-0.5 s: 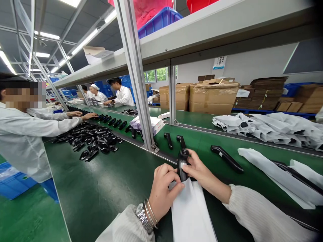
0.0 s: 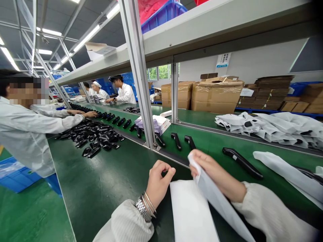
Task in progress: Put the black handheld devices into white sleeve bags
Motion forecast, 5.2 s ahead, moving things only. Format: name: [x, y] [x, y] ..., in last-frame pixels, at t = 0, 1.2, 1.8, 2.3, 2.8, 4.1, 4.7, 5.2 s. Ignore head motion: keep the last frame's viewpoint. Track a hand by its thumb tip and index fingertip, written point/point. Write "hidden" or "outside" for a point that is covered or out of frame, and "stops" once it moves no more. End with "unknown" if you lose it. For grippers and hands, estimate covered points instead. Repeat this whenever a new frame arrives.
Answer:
white sleeve bag: [217, 198] [294, 176] [294, 176] [294, 176] [294, 176] [294, 176] hidden hidden
white sleeve bag: hidden [194, 210] [195, 211] [203, 203] [293, 179] stops
white sleeve bag: hidden hidden hidden hidden [187, 206] [187, 208] [252, 200] outside
black handheld device: [176, 141] [188, 161] [191, 161] hidden hidden hidden hidden hidden
black handheld device: hidden [161, 139] [161, 139] [161, 139] [180, 145] hidden hidden hidden
left hand: [173, 169]/[171, 176] [182, 181]/[180, 183] [183, 182]/[181, 184] [170, 165]/[170, 172] [176, 175]/[175, 182] [178, 174]/[177, 178] [176, 187]/[174, 185] [180, 177]/[178, 185]
right hand: [191, 155]/[193, 162] [183, 164]/[187, 147] [187, 158]/[191, 143] [185, 161]/[182, 170] [182, 150]/[180, 146] [181, 172]/[176, 175] [200, 146]/[196, 143] [174, 141]/[176, 137]

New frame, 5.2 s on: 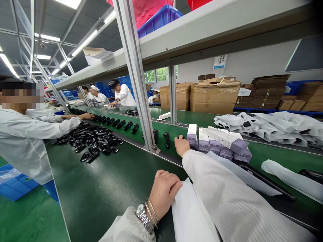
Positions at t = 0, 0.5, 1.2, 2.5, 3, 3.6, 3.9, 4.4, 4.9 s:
white sleeve bag: [188, 214] [185, 211] [191, 213] [239, 157] stops
white sleeve bag: hidden hidden hidden [191, 213] [198, 215] [216, 172] outside stops
white sleeve bag: hidden hidden hidden hidden hidden hidden [193, 214] [190, 206] [198, 216]
black handheld device: [181, 138] [182, 153] hidden hidden hidden hidden hidden hidden hidden
black handheld device: [155, 136] [155, 136] [155, 136] [194, 150] [189, 162] hidden hidden hidden hidden
black handheld device: hidden hidden hidden [161, 134] [161, 134] [161, 134] [161, 134] [180, 136] [200, 161]
left hand: [181, 182]/[180, 190] [181, 185]/[177, 187] [172, 172]/[171, 176] [179, 179]/[177, 187] [184, 186]/[183, 188] [177, 178]/[175, 180] [178, 187]/[176, 188] [180, 179]/[178, 188] [182, 185]/[181, 187]
right hand: [174, 144]/[176, 140] [184, 156]/[189, 137] [175, 188]/[177, 186] [193, 155]/[197, 139] [188, 165]/[191, 146] [200, 140]/[199, 146] [192, 139]/[189, 135] [176, 141]/[177, 139] [187, 165]/[194, 142]

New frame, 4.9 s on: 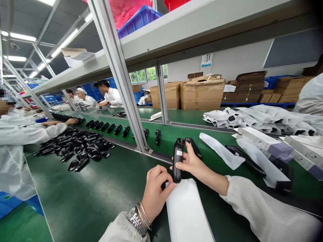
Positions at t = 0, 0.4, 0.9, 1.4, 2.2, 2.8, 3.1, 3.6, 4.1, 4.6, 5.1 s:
white sleeve bag: [185, 212] [176, 211] [190, 142] [225, 151] stops
white sleeve bag: hidden hidden [187, 209] [187, 209] [187, 209] [187, 209] [187, 209] [184, 211] [184, 212] [182, 215] [183, 215]
black handheld device: hidden [174, 143] [174, 143] [174, 143] [174, 143] [174, 143] [174, 143] [183, 144] [174, 157] [168, 165] [173, 164]
left hand: [173, 183]/[172, 186] [164, 173]/[164, 178] [167, 177]/[169, 181] [172, 177]/[173, 182] [172, 179]/[174, 183] [169, 185]/[168, 190] [174, 189]/[170, 183] [171, 181]/[171, 189] [173, 185]/[171, 186] [176, 188]/[175, 190] [176, 186]/[177, 190]
right hand: [176, 164]/[182, 141] [167, 189]/[171, 190] [183, 124]/[184, 127] [181, 163]/[176, 164] [182, 165]/[177, 167] [181, 166]/[176, 170] [181, 166]/[176, 170] [184, 148]/[184, 140] [180, 156]/[185, 138] [175, 168]/[181, 143] [176, 165]/[184, 141]

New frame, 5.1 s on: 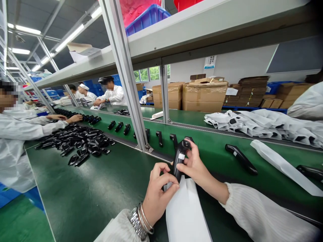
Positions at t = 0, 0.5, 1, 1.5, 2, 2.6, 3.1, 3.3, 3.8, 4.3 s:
white sleeve bag: [184, 212] [204, 199] [282, 161] stops
white sleeve bag: hidden hidden [182, 209] [182, 208] [185, 209] [179, 207] [267, 163] stops
white sleeve bag: hidden hidden hidden hidden hidden hidden [185, 211] [184, 210] [183, 208] [179, 209]
black handheld device: [174, 141] [174, 141] [189, 145] [183, 154] [181, 157] hidden hidden hidden hidden hidden
black handheld device: hidden [155, 137] [155, 137] [155, 137] [155, 137] [155, 137] [155, 137] [186, 143] [182, 150] hidden
left hand: [176, 184]/[177, 188] [164, 169]/[165, 175] [170, 178]/[167, 189] [172, 182]/[169, 186] [174, 182]/[174, 186] [163, 169]/[163, 174] [173, 184]/[169, 181] [170, 180]/[169, 183] [170, 177]/[172, 182] [165, 172]/[166, 176]
right hand: [177, 164]/[186, 141] [180, 158]/[177, 163] [192, 146]/[193, 140] [181, 155]/[187, 138] [182, 154]/[188, 140] [166, 189]/[167, 192] [206, 140]/[205, 141] [187, 148]/[188, 142] [181, 153]/[188, 136] [167, 183]/[171, 187]

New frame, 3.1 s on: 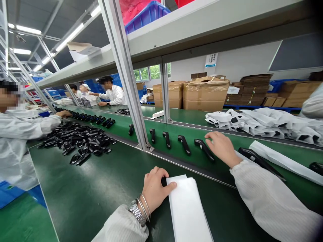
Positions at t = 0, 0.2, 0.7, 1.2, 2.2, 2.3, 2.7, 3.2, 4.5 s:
white sleeve bag: [186, 210] [184, 208] [183, 206] [179, 208] [228, 154] stops
white sleeve bag: hidden hidden hidden hidden [180, 203] [182, 206] [184, 210] [204, 161] [268, 167]
black handheld device: [152, 135] [152, 135] [152, 135] [152, 135] [175, 141] [176, 146] [172, 165] hidden hidden
black handheld device: hidden hidden hidden hidden [149, 135] [149, 135] [149, 135] [149, 135] [177, 158]
left hand: [174, 183]/[169, 180] [171, 178]/[170, 181] [170, 176]/[172, 181] [166, 171]/[166, 175] [168, 176]/[171, 181] [171, 178]/[171, 182] [172, 179]/[172, 182] [169, 176]/[166, 179] [174, 181]/[173, 185]
right hand: [207, 139]/[206, 140] [188, 146]/[188, 141] [181, 152]/[188, 134] [167, 182]/[171, 186] [176, 143]/[177, 135] [176, 148]/[180, 135] [174, 164]/[171, 155] [195, 132]/[196, 139] [177, 163]/[185, 142]

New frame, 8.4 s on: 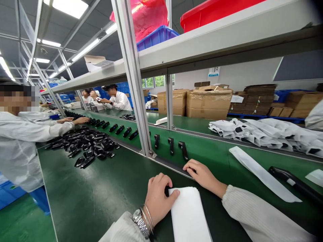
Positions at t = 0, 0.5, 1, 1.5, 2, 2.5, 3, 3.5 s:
white sleeve bag: [189, 215] [185, 215] [185, 211] [188, 214] [186, 206] [209, 150] stops
black handheld device: [171, 145] [171, 145] [179, 145] [181, 164] hidden hidden hidden hidden
black handheld device: hidden hidden [157, 139] [157, 139] [157, 139] [157, 139] [173, 146] [179, 165]
left hand: [175, 190]/[172, 190] [174, 183]/[173, 191] [173, 188]/[176, 192] [178, 191]/[176, 194] [169, 176]/[169, 183] [172, 183]/[172, 191] [173, 185]/[174, 191] [176, 188]/[176, 192]
right hand: [188, 167]/[184, 171] [189, 166]/[184, 168] [181, 150]/[182, 142] [179, 171]/[182, 153] [177, 173]/[178, 181] [181, 148]/[179, 143] [176, 146]/[175, 144] [179, 172]/[184, 152]

